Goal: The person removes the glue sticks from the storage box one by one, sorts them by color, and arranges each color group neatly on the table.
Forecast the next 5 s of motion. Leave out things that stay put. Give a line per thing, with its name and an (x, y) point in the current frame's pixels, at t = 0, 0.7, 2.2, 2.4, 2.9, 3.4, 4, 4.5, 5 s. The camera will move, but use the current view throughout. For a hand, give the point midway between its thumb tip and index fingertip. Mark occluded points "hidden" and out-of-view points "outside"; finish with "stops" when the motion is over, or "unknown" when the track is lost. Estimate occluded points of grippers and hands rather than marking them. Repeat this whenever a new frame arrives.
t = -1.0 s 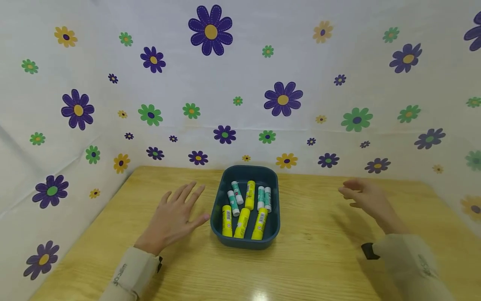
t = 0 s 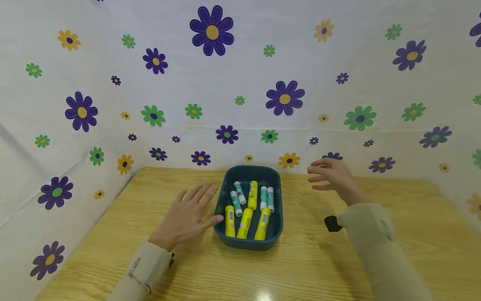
yellow glue stick: (253, 195) (253, 195) (253, 195) (250, 193) (248, 193) (249, 190) (256, 177) (271, 176) (285, 178)
left hand: (222, 199) (228, 206) stops
right hand: (307, 167) (278, 163) (255, 181) (253, 182) (246, 185) (246, 184) (254, 169) (269, 168) (284, 170)

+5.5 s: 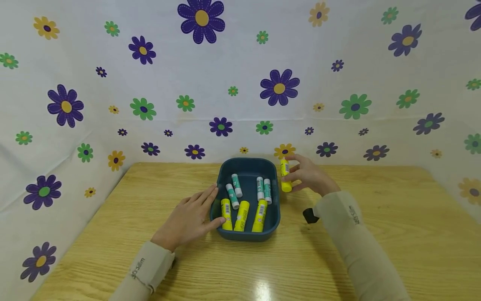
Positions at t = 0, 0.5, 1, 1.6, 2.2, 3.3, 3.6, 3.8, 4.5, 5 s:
yellow glue stick: (286, 176) (292, 181) (301, 187) (304, 190) (304, 189) (300, 189) stops
right hand: (284, 167) (290, 173) (298, 180) (301, 183) (300, 181) (299, 180) (300, 177) (299, 167) (276, 153) (256, 157)

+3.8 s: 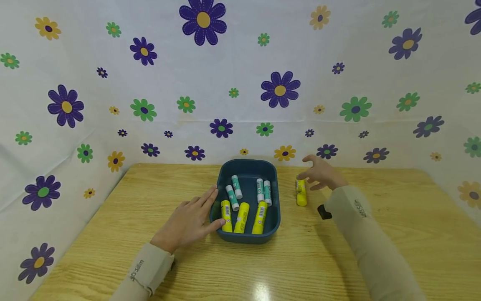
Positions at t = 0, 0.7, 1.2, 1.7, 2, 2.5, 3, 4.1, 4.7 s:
green and white glue stick: (237, 186) (237, 186) (237, 186) (237, 186) (237, 186) (237, 186) (236, 187) (237, 176) (251, 166)
right hand: (300, 168) (276, 155) (256, 159) (246, 168) (242, 171) (239, 174) (236, 179) (237, 171) (250, 160)

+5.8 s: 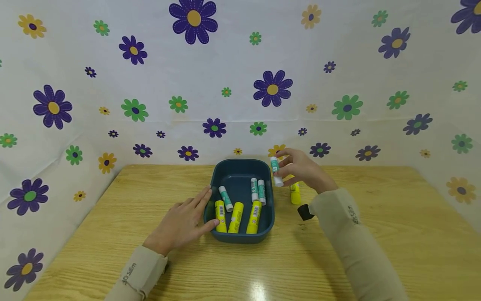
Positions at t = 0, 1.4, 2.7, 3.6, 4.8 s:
green and white glue stick: (277, 171) (303, 202) (303, 220) stops
right hand: (275, 165) (299, 194) (301, 214) (305, 206) (267, 163)

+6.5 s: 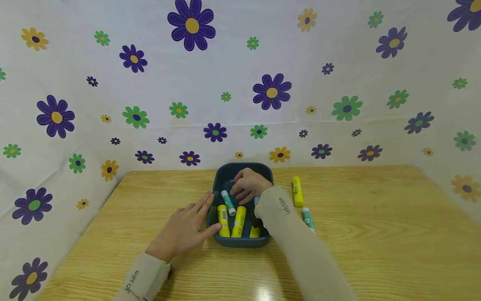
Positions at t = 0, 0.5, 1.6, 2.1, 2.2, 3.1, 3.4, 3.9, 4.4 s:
green and white glue stick: (228, 203) (228, 203) (229, 202) (231, 191) (232, 186) (250, 181) (257, 182) (278, 185) (295, 194)
right hand: (233, 186) (231, 192) (227, 195) (230, 184) (231, 180) (248, 174) (255, 174) (276, 177) (291, 186)

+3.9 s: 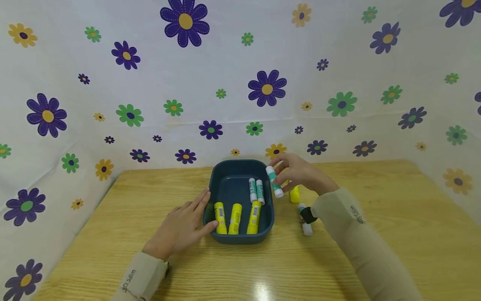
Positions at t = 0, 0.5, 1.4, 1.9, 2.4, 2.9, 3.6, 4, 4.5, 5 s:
green and white glue stick: (274, 181) (291, 190) (312, 207) (315, 215) (315, 219) (313, 220) stops
right hand: (272, 174) (287, 182) (308, 198) (311, 207) (311, 210) (310, 211) (311, 188) (298, 174) (280, 167) (259, 166)

